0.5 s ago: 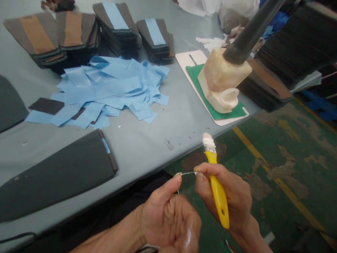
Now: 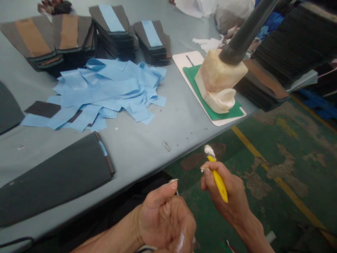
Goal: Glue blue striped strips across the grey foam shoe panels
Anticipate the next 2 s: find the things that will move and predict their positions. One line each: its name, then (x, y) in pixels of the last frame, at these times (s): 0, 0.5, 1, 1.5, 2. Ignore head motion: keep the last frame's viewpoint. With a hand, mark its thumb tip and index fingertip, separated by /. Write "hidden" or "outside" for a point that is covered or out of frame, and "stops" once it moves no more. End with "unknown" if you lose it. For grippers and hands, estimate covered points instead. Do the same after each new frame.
yellow-handled glue brush: (217, 176) (227, 184) (248, 177) (220, 160) (206, 165)
left hand: (171, 178)/(178, 247) (209, 185)/(202, 184) (193, 170)/(181, 198) (185, 172)/(182, 196) (175, 166)/(178, 175)
right hand: (204, 169)/(201, 174) (209, 177)/(207, 176) (279, 183)/(231, 171) (235, 153)/(219, 158) (215, 148)/(209, 166)

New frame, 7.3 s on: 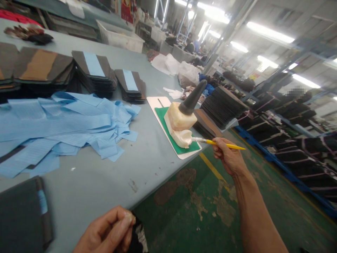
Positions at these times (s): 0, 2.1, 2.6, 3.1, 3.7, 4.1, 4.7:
yellow-handled glue brush: (219, 143) hidden outside outside outside outside outside

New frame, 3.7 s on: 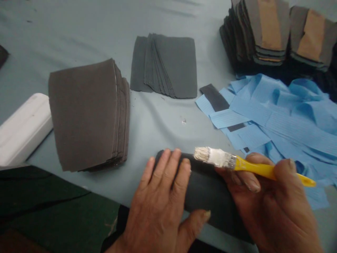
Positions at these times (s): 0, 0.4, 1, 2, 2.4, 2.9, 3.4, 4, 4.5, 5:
yellow-handled glue brush: (253, 167) (260, 174) (268, 174) (288, 182) (283, 181) (277, 181) (275, 182) (283, 189) outside outside
left hand: (200, 205)/(186, 162) (202, 222)/(185, 177) (221, 240)/(222, 207) unknown
right hand: (281, 155)/(247, 165) (298, 164)/(252, 165) (296, 166)/(270, 171) outside/(278, 174) outside/(273, 171) (331, 173)/(276, 176) (291, 164)/(271, 179) outside/(295, 184) outside (290, 242)/(287, 224)

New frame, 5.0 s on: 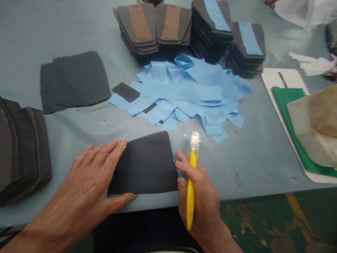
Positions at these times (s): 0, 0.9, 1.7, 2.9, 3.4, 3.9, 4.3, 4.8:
yellow-handled glue brush: (192, 179) hidden hidden outside outside outside outside outside
left hand: (128, 185)/(128, 144) (143, 197)/(132, 145) outside outside outside outside outside outside

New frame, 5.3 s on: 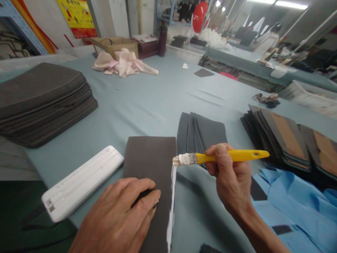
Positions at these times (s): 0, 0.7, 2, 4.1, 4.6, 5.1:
yellow-handled glue brush: (219, 157) (214, 131) (180, 232) (141, 144) (142, 123) (144, 131)
left hand: (144, 209)/(160, 199) (143, 205)/(161, 197) outside/(182, 225) unknown
right hand: (218, 142)/(206, 158) (209, 115)/(201, 134) (162, 204)/(168, 224) (118, 132)/(136, 150) (122, 111)/(135, 129) (127, 117)/(138, 134)

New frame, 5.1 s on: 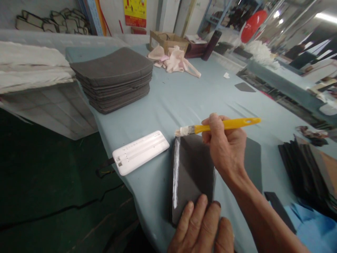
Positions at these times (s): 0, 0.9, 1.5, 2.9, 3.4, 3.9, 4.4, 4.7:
yellow-handled glue brush: (216, 126) (239, 209) (311, 226) outside outside outside hidden hidden
brownish-grey foam panel: (193, 179) (193, 179) (193, 179) (193, 179) (193, 179) (198, 173) (198, 166) (197, 167)
left hand: (214, 230)/(222, 225) outside/(232, 209) outside (195, 164)/(207, 169) (216, 237)/(211, 197) (206, 246)/(206, 197) (197, 221)/(206, 193) (197, 219)/(209, 196)
right hand: (209, 110)/(202, 127) (219, 184)/(211, 207) (300, 196)/(264, 207) outside outside outside unknown

